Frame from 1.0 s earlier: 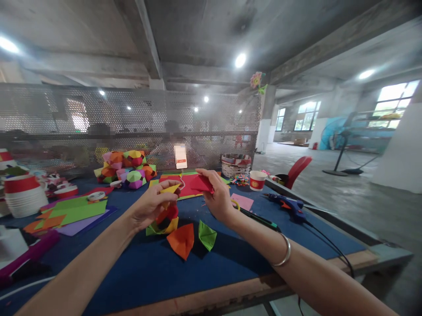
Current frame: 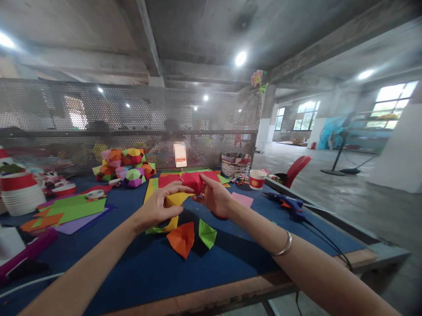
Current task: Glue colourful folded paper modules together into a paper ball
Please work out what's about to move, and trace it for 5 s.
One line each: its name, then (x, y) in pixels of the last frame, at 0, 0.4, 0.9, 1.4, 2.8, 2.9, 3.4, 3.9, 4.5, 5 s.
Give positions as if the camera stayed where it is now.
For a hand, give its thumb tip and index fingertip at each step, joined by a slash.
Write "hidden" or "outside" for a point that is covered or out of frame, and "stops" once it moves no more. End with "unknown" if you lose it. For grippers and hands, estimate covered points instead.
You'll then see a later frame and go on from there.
yellow folded paper module: (177, 199) (168, 185) (168, 188) (171, 199) (175, 206) (176, 206) (174, 203) (172, 211) (172, 211) (158, 202)
red folded paper module: (193, 182) (193, 182) (189, 193) (190, 199) (189, 208) (189, 208) (187, 210) (183, 212) (184, 212) (172, 195)
left hand: (185, 209)/(193, 197) (179, 191)/(179, 180) (181, 194)/(180, 182) (177, 209)/(189, 189) (180, 217)/(188, 187) (180, 217)/(188, 187) (180, 205)/(187, 188) (178, 196)/(183, 190) (178, 197)/(184, 189) (166, 190)/(166, 180)
right hand: (198, 172)/(192, 182) (198, 175)/(203, 183) (191, 184)/(197, 190) (191, 188)/(197, 194) (184, 199)/(191, 200) (184, 200)/(190, 200) (183, 202)/(188, 202) (179, 202)/(185, 206) (177, 200)/(182, 203) (179, 191)/(182, 200)

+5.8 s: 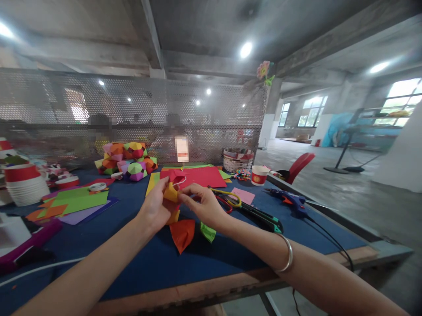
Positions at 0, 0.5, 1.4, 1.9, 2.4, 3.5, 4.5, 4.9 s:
yellow folded paper module: (171, 193) (181, 185) (172, 176) (174, 180) (171, 180) (174, 185) (178, 189) (179, 186)
red folded paper module: (175, 178) (173, 192) (168, 167) (171, 169) (171, 168) (174, 172) (178, 178) (176, 176)
orange folded paper module: (183, 234) (183, 234) (186, 195) (190, 188) (187, 183) (190, 193) (191, 196) (192, 192)
left hand: (172, 180)/(174, 180) (176, 183)/(177, 179) (165, 175)/(165, 171) (173, 179)/(169, 173) (171, 179)/(165, 171) (174, 185)/(171, 176) (178, 188)/(178, 178) (176, 172)/(180, 180)
right hand: (176, 196)/(177, 200) (188, 185)/(187, 187) (183, 195)/(190, 201) (191, 179)/(189, 189) (188, 193)/(193, 187) (190, 189)/(195, 191) (191, 191)/(194, 194) (195, 183)/(195, 188)

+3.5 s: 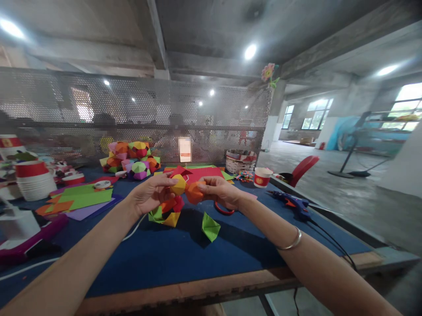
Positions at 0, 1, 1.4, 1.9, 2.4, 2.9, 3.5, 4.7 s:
yellow folded paper module: (178, 184) (182, 188) (182, 185) (183, 184) (181, 183) (164, 174) (166, 177) (179, 184)
red folded paper module: (178, 172) (182, 178) (180, 176) (185, 182) (190, 190) (176, 177) (177, 179) (177, 196)
orange folded paper module: (194, 192) (195, 195) (196, 191) (199, 189) (200, 181) (173, 162) (173, 164) (188, 171)
green folded paper module: (210, 227) (210, 227) (210, 227) (210, 227) (210, 227) (209, 228) (197, 183) (190, 187)
left hand: (178, 184)/(175, 175) (181, 187)/(182, 177) (180, 172)/(184, 180) (190, 199)/(197, 173) (192, 199)/(196, 173) (167, 167)/(172, 167) (174, 166)/(178, 172) (180, 173)/(194, 178)
right hand: (194, 188)/(199, 191) (195, 191)/(198, 193) (198, 183)/(198, 188) (197, 176)/(196, 181) (200, 169)/(197, 179) (214, 238)/(210, 225) (199, 184)/(198, 186) (194, 188)/(194, 190)

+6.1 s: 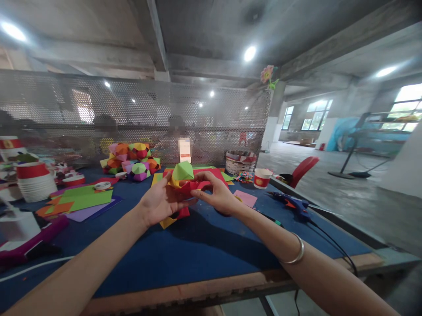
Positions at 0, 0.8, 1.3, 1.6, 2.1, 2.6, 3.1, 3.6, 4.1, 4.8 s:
yellow folded paper module: (174, 183) (175, 187) (185, 184) (186, 186) (178, 184) (177, 185) (176, 178) (171, 176) (176, 187) (178, 192)
red folded paper module: (188, 188) (186, 187) (190, 188) (188, 194) (173, 199) (171, 200) (175, 191) (173, 186) (177, 195) (178, 203)
orange folded paper module: hidden (189, 165) (199, 170) (195, 174) (194, 178) (194, 179) (190, 173) (186, 171) (189, 176) (194, 179)
green folded paper module: (183, 172) (174, 172) (187, 172) (181, 174) (177, 170) (175, 171) (174, 168) (171, 168) (177, 174) (178, 176)
left hand: (175, 174)/(192, 174) (173, 176)/(187, 170) (178, 174)/(185, 166) (187, 183)/(188, 167) (166, 178)/(185, 168) (164, 178)/(180, 173) (168, 170)/(183, 170) (166, 169)/(178, 170) (177, 178)/(184, 177) (181, 180)/(185, 180)
right hand: (189, 192)/(191, 181) (187, 193)/(191, 179) (187, 193)/(189, 191) (183, 199)/(186, 194) (217, 169)/(210, 172) (206, 172)/(202, 177) (201, 175)/(203, 179) (203, 178)/(207, 182) (184, 197)/(181, 186) (189, 199)/(184, 203)

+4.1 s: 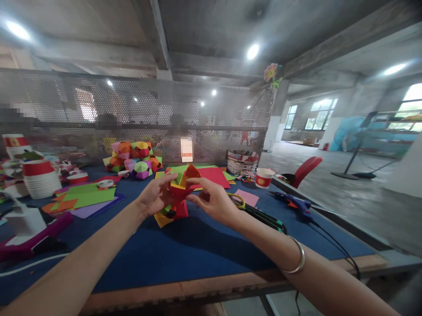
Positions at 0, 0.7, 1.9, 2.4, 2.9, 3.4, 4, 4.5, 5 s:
yellow folded paper module: (178, 185) (180, 190) (180, 192) (181, 192) (191, 192) (172, 178) (186, 179) stops
red folded paper module: (179, 193) (181, 201) (207, 201) (213, 199) stops
orange folded paper module: (191, 175) (196, 177) (197, 179) (202, 182) (208, 176) (212, 202) (206, 201) (199, 200) (199, 200)
green folded paper module: (179, 173) (180, 175) (184, 178) (187, 182) (185, 180) (181, 181) (188, 191) (191, 192) (192, 194)
left hand: (180, 176)/(186, 176) (183, 179)/(187, 178) (185, 180)/(190, 176) (188, 191)/(194, 173) (189, 198)/(194, 183) (185, 197)/(187, 180) (192, 204)/(191, 174) (189, 185)/(186, 172) (191, 191)/(189, 176)
right hand: (186, 196)/(183, 184) (191, 198)/(185, 201) (198, 180)/(200, 179) (201, 183)/(199, 180) (207, 176)/(207, 171) (206, 194)/(208, 193) (190, 190)/(194, 191) (190, 191)/(199, 194) (190, 192)/(198, 195)

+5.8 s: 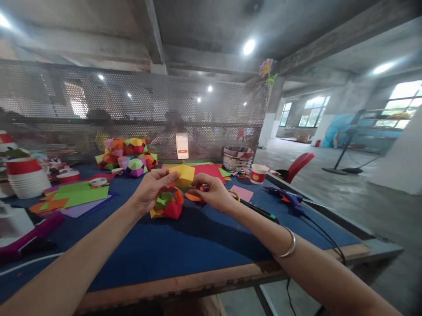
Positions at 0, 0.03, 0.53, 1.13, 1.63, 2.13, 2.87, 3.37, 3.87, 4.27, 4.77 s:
yellow folded paper module: (183, 174) (183, 174) (185, 179) (182, 178) (179, 180) (182, 185) (183, 187) (178, 186) (172, 183) (170, 180) (174, 185)
red folded paper module: (207, 195) (207, 195) (207, 195) (207, 195) (207, 195) (207, 195) (207, 195) (207, 190) (206, 184) (205, 181) (198, 194)
orange folded paper module: (193, 196) (193, 196) (197, 192) (198, 179) (204, 173) (200, 179) (198, 184) (192, 188) (184, 170) (180, 166) (186, 171)
green folded paper module: (185, 186) (185, 186) (185, 189) (189, 188) (186, 190) (190, 197) (192, 199) (191, 202) (188, 184) (186, 180) (191, 185)
left hand: (182, 172)/(182, 174) (182, 172)/(181, 174) (186, 181)/(185, 173) (183, 180)/(184, 173) (181, 181)/(182, 173) (184, 190)/(186, 176) (187, 192)/(190, 177) (189, 191)/(187, 182) (179, 174)/(174, 173) (172, 169)/(173, 166) (177, 173)/(182, 171)
right hand: (185, 191)/(189, 188) (185, 191)/(189, 189) (186, 202)/(185, 188) (199, 179)/(196, 181) (207, 161)/(207, 166) (201, 168)/(199, 173) (196, 172)/(196, 178) (191, 176)/(192, 182) unknown

